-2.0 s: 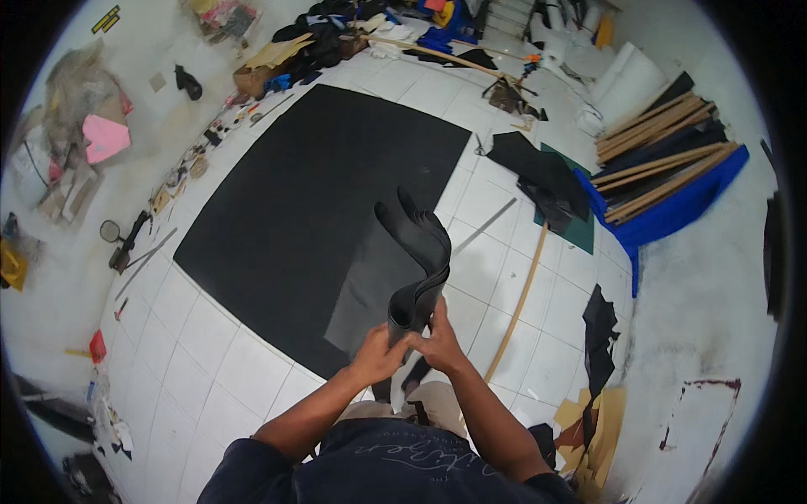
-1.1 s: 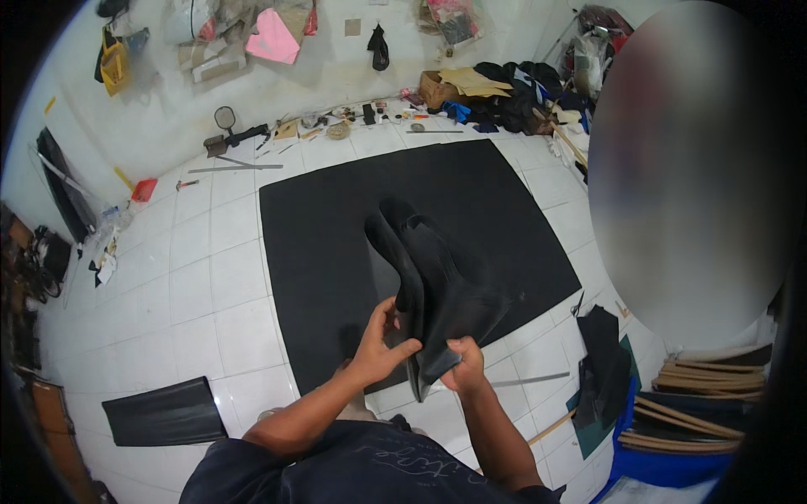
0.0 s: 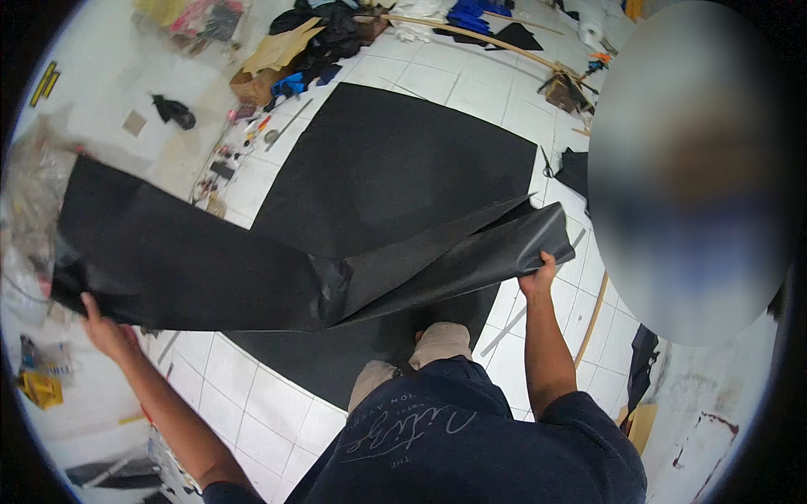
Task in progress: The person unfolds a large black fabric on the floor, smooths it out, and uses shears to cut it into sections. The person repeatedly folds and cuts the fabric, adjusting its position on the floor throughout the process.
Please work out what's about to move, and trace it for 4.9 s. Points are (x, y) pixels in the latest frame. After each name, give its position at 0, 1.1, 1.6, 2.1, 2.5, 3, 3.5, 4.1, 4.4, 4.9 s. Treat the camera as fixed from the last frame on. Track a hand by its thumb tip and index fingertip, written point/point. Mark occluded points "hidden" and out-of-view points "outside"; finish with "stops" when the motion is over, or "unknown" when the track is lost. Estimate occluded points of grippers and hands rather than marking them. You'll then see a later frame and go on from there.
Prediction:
large black faux-leather fabric sheet: (315, 280) (246, 8) (310, 13) outside (407, 9) (520, 140) outside (479, 20) (421, 19) (463, 14)
right hand: (545, 251)/(536, 240) (376, 9)/(398, 17) outside/(521, 2) outside (516, 32)/(458, 21) (515, 130)/(512, 125) (720, 255)/(717, 181) (482, 119)/(501, 93) (456, 73)/(478, 62) (431, 80)/(457, 82)

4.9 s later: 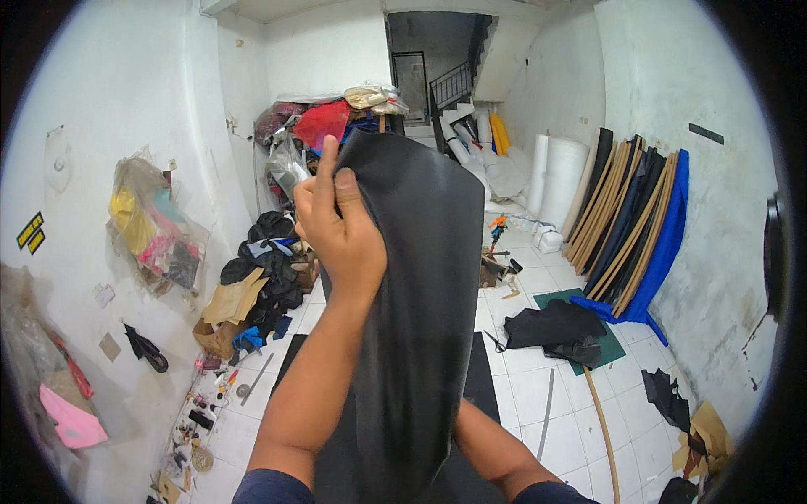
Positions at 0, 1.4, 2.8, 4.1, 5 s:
large black faux-leather fabric sheet: (414, 309) (381, 322) (407, 449) (397, 458) (432, 473)
left hand: (343, 172)/(330, 140) (68, 91)/(67, 92) (345, 440)/(362, 457) (325, 456)/(349, 456) (372, 503)/(362, 503)
right hand: (396, 349)/(409, 335) (485, 379)/(457, 387) (409, 490)/(408, 491) (467, 496)/(459, 475) outside

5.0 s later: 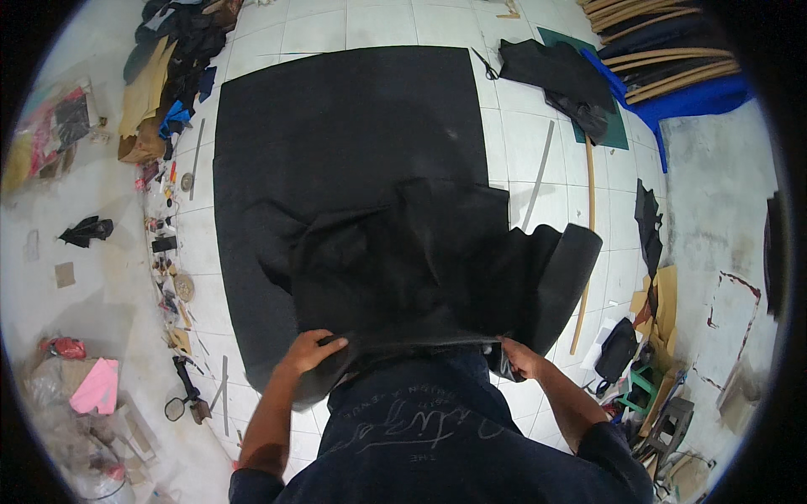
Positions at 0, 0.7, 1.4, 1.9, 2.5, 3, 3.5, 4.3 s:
large black faux-leather fabric sheet: (410, 277) (357, 285) (367, 225) outside (282, 277) (359, 253) stops
left hand: (343, 348)/(332, 337) (200, 320)/(194, 305) (230, 291)/(198, 250) unknown
right hand: (500, 339)/(498, 353) (466, 332)/(467, 329) (521, 119)/(521, 106) unknown

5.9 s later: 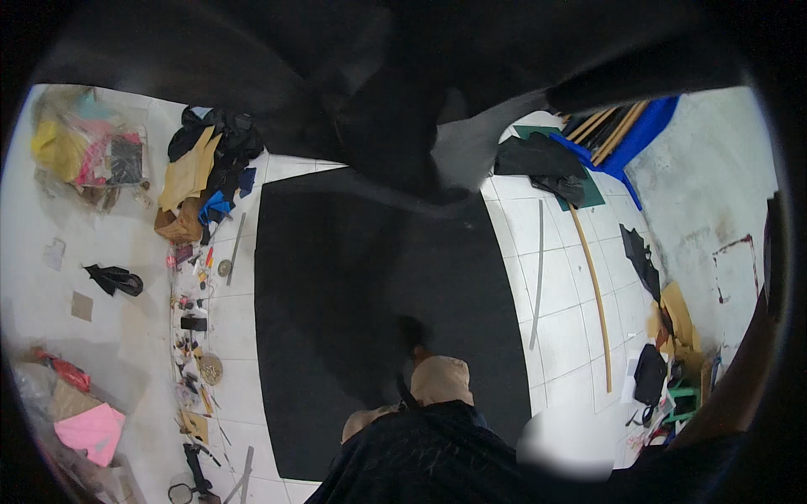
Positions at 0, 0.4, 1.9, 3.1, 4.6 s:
large black faux-leather fabric sheet: hidden (432, 181) (415, 370) (392, 361) (403, 381)

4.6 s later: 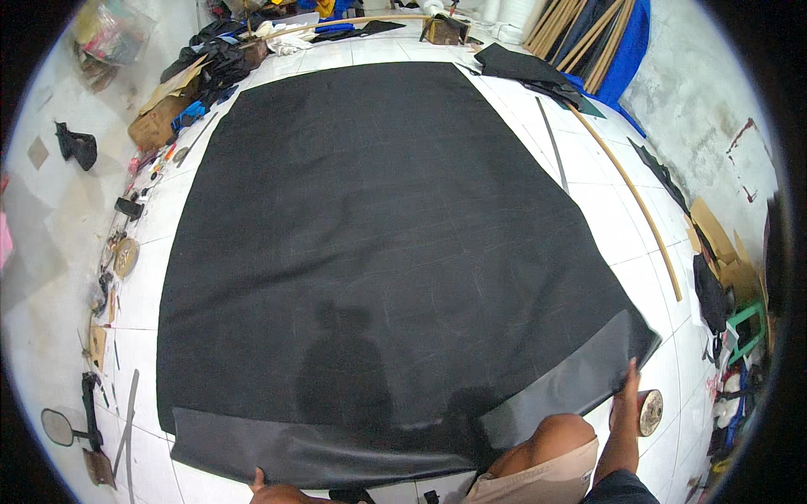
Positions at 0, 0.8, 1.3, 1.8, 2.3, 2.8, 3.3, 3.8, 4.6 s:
large black faux-leather fabric sheet: (385, 265) (385, 257) (386, 247) (383, 255) (372, 245) (362, 251) (331, 266) (319, 255) (325, 272)
left hand: (261, 465)/(256, 461) (249, 427)/(241, 423) (239, 393)/(228, 388) (240, 419)/(231, 418) (242, 424)/(234, 422) (246, 411)/(222, 406) (252, 404)/(225, 400) (265, 408)/(236, 409) (257, 397)/(235, 401)
right hand: (630, 362)/(630, 360) (616, 349)/(612, 348) (599, 308)/(609, 306) (501, 312)/(508, 282) (365, 262)/(385, 231) (368, 246)/(389, 231) (305, 236)/(320, 213) (310, 226)/(328, 197) (306, 247)/(317, 220)

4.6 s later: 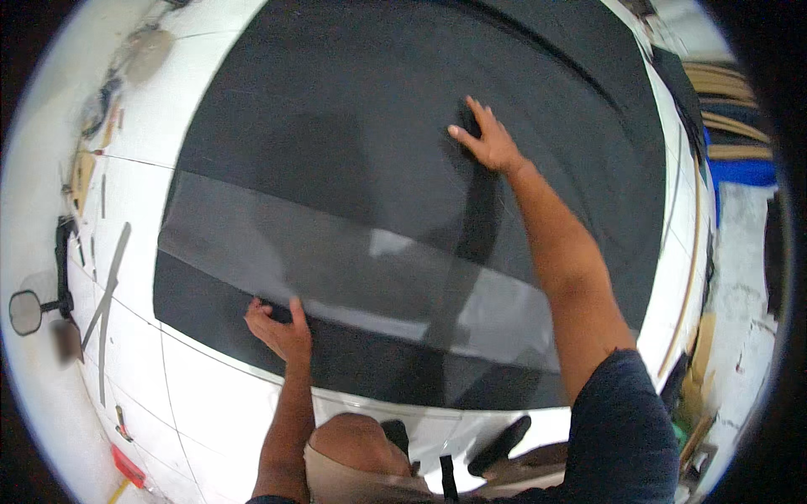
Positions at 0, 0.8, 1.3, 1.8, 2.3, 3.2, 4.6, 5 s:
large black faux-leather fabric sheet: (410, 145) (551, 220) (607, 237) (566, 271) (561, 261) (559, 250) (535, 246) (555, 252)
left hand: (294, 301)/(261, 300) (360, 269)/(371, 225) (298, 134)/(284, 93) (296, 346)/(302, 329) (289, 355)/(301, 323) (267, 338)/(257, 298) (243, 328)/(242, 304) (241, 335)/(240, 303)
right hand: (452, 130)/(472, 101) (579, 338)/(602, 308) (658, 283)/(665, 288) (601, 374)/(604, 363) (560, 383)/(582, 366) (558, 384)/(576, 366) (561, 382)/(579, 363) (561, 389)/(579, 369)

